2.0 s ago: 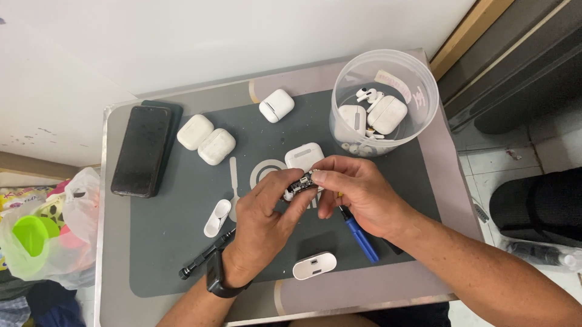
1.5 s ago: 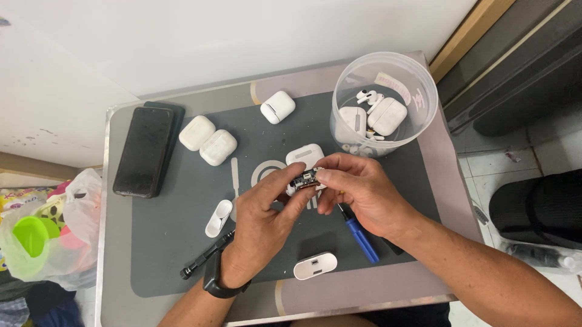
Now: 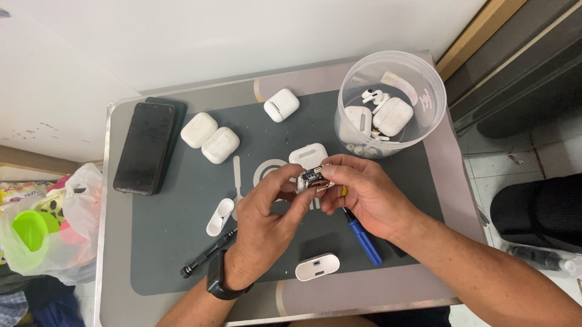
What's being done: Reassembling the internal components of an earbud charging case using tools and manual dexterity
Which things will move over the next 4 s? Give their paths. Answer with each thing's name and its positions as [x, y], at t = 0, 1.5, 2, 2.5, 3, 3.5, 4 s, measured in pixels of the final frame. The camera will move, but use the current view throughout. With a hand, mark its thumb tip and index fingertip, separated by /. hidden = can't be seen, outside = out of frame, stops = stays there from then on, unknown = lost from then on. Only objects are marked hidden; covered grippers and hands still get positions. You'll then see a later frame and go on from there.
left hand: [309, 193]/[300, 170] [306, 198]/[303, 167] [306, 199]/[301, 166] [307, 194]/[304, 165] [304, 188]/[302, 162] [302, 186]/[302, 165] [306, 192]/[309, 162]
right hand: [325, 168]/[317, 169] [326, 193]/[324, 171] [323, 194]/[318, 157] [325, 191]/[316, 159] [324, 189]/[316, 170] [323, 179]/[310, 166] [324, 184]/[313, 166]

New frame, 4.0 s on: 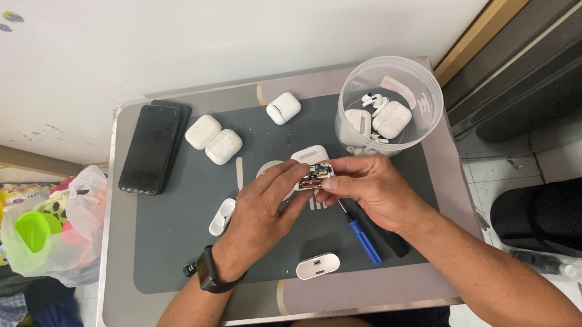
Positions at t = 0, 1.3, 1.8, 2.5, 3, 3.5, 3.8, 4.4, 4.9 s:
left hand: [307, 192]/[310, 162] [316, 204]/[307, 164] [318, 200]/[304, 164] [319, 213]/[306, 165] [315, 202]/[301, 164] [303, 190]/[309, 166] stops
right hand: [325, 184]/[314, 167] [324, 182]/[316, 157] [328, 175]/[314, 158] [332, 176]/[314, 159] [330, 170]/[319, 158] [332, 171]/[317, 165] [335, 168]/[319, 163] [335, 171]/[323, 164] [327, 180]/[318, 157]

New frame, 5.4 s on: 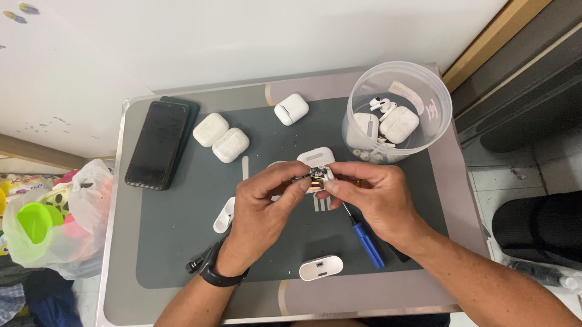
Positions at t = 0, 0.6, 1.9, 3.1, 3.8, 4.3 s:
left hand: [306, 183]/[309, 167] [305, 183]/[307, 168] [297, 178]/[304, 164] [311, 194]/[310, 176] [305, 194]/[304, 171] [303, 192]/[301, 171]
right hand: [324, 188]/[322, 166] [329, 192]/[331, 170] [326, 193]/[327, 170] [334, 191]/[334, 171] [333, 192]/[331, 167] [334, 195]/[333, 172]

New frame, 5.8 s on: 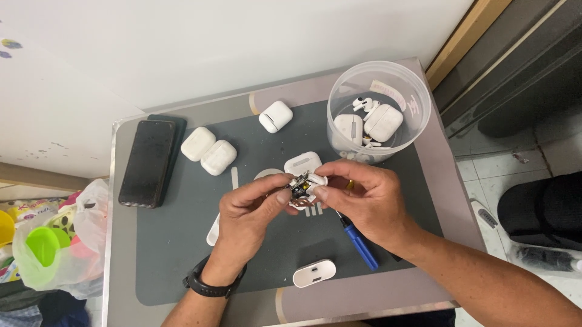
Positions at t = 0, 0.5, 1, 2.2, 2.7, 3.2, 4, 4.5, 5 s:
left hand: [289, 195]/[289, 176] [290, 204]/[294, 190] [295, 203]/[295, 193] [292, 194]/[297, 181] stops

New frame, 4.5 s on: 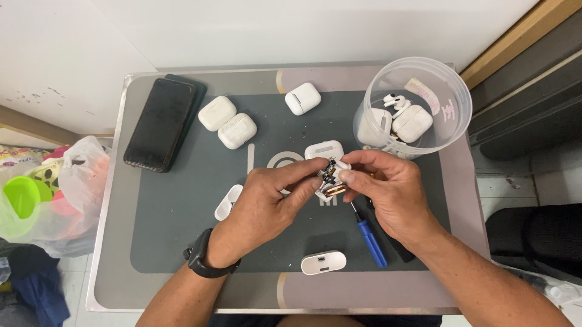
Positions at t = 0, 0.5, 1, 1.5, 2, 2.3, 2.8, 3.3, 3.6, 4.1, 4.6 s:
left hand: [317, 184]/[329, 161] [317, 189]/[328, 161] [319, 189]/[324, 164] [325, 186]/[329, 164] [322, 181]/[329, 165] [322, 183]/[329, 166] [320, 181]/[331, 163] [320, 181]/[329, 162] [322, 184]/[330, 165] [329, 191]/[338, 170] [331, 192]/[340, 171]
right hand: [342, 174]/[342, 159] [343, 175]/[343, 159] [342, 180]/[343, 162] [348, 181]/[350, 164] [347, 184]/[348, 166] stops

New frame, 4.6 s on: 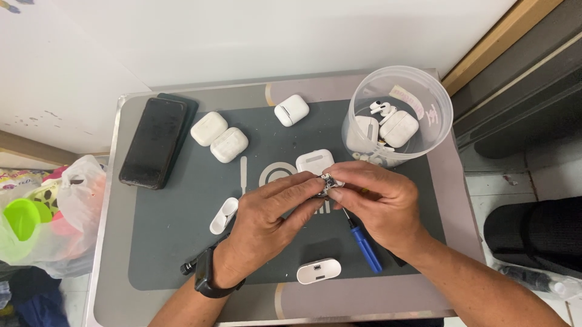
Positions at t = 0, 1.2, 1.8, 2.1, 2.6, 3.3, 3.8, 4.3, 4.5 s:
earbud case inner assembly with circuit board and copper coil: [329, 183] [317, 189] [321, 189] [328, 190] [325, 184] [319, 191] stops
left hand: [320, 201]/[326, 180] [317, 203]/[318, 177] [317, 204]/[322, 170] [325, 211]/[328, 176] [307, 195]/[312, 189] [318, 203]/[319, 186] [318, 202]/[319, 183] [317, 204]/[314, 175] [315, 201]/[311, 175]
right hand: [332, 193]/[332, 171] [336, 188]/[330, 179] [328, 199]/[328, 168] [333, 191]/[331, 171] [333, 188]/[330, 171] [334, 189]/[326, 174] [333, 193]/[330, 180] [333, 191]/[332, 186] [332, 191]/[332, 186]

